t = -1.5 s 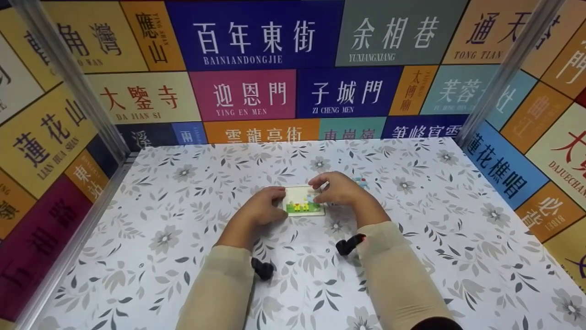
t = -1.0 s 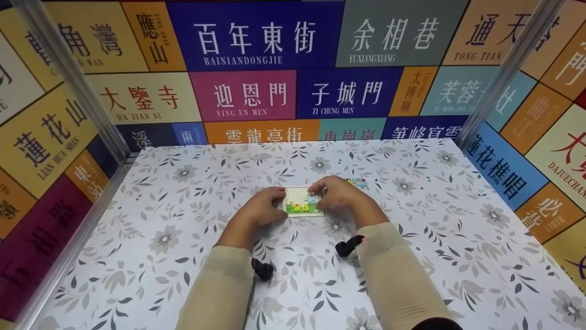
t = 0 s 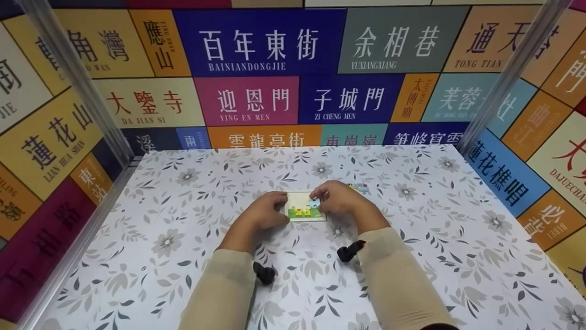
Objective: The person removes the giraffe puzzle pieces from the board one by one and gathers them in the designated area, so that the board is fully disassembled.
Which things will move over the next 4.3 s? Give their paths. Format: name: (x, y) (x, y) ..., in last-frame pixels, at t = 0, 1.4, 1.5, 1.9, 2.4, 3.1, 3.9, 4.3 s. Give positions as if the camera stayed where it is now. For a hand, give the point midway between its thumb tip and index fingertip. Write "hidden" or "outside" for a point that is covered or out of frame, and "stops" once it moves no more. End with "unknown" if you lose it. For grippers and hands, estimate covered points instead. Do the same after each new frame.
light blue puzzle piece: (314, 204) (335, 191) (343, 190) (361, 190) (364, 196) stops
right hand: (320, 200) (342, 187) (349, 187) (370, 188) (372, 192) (359, 184) (301, 194) (294, 201)

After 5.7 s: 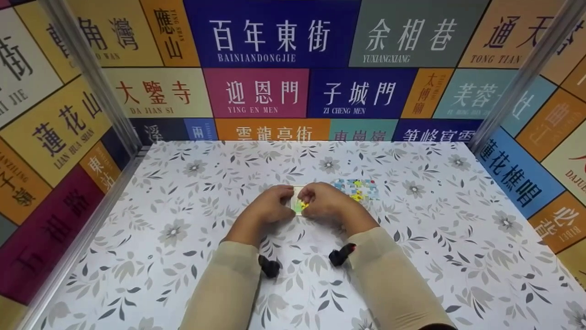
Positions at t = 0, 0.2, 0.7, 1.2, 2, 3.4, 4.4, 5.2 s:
green corner puzzle piece with yellow spot: (300, 206) (300, 206) (302, 205) (326, 197) (343, 201) (345, 207) stops
right hand: (308, 204) (307, 203) (309, 201) (332, 193) (351, 198) (327, 193) (317, 204) (317, 206)

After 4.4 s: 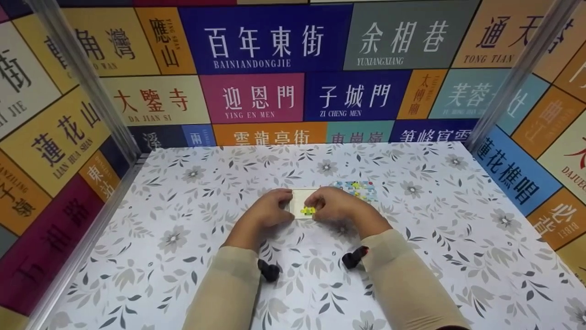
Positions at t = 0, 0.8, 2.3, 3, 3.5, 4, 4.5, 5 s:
yellow and green giraffe legs puzzle piece: (309, 211) (310, 210) (358, 200) (358, 207) stops
right hand: (316, 207) (316, 209) (365, 196) (365, 202) (354, 193) (327, 195) (326, 201) (328, 204)

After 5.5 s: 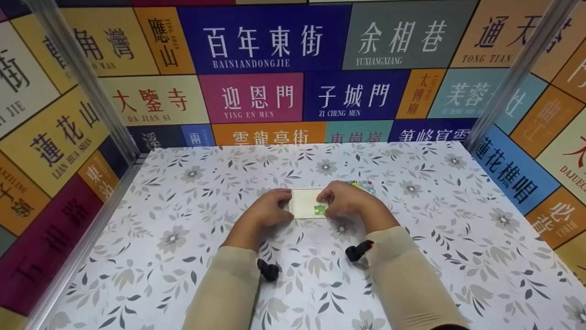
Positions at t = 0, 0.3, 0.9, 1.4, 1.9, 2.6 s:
green corner puzzle piece: (320, 209) (320, 209) (320, 208) (332, 199) (370, 199) (374, 206)
right hand: (328, 204) (329, 205) (329, 206) (340, 195) (377, 194) (382, 202)

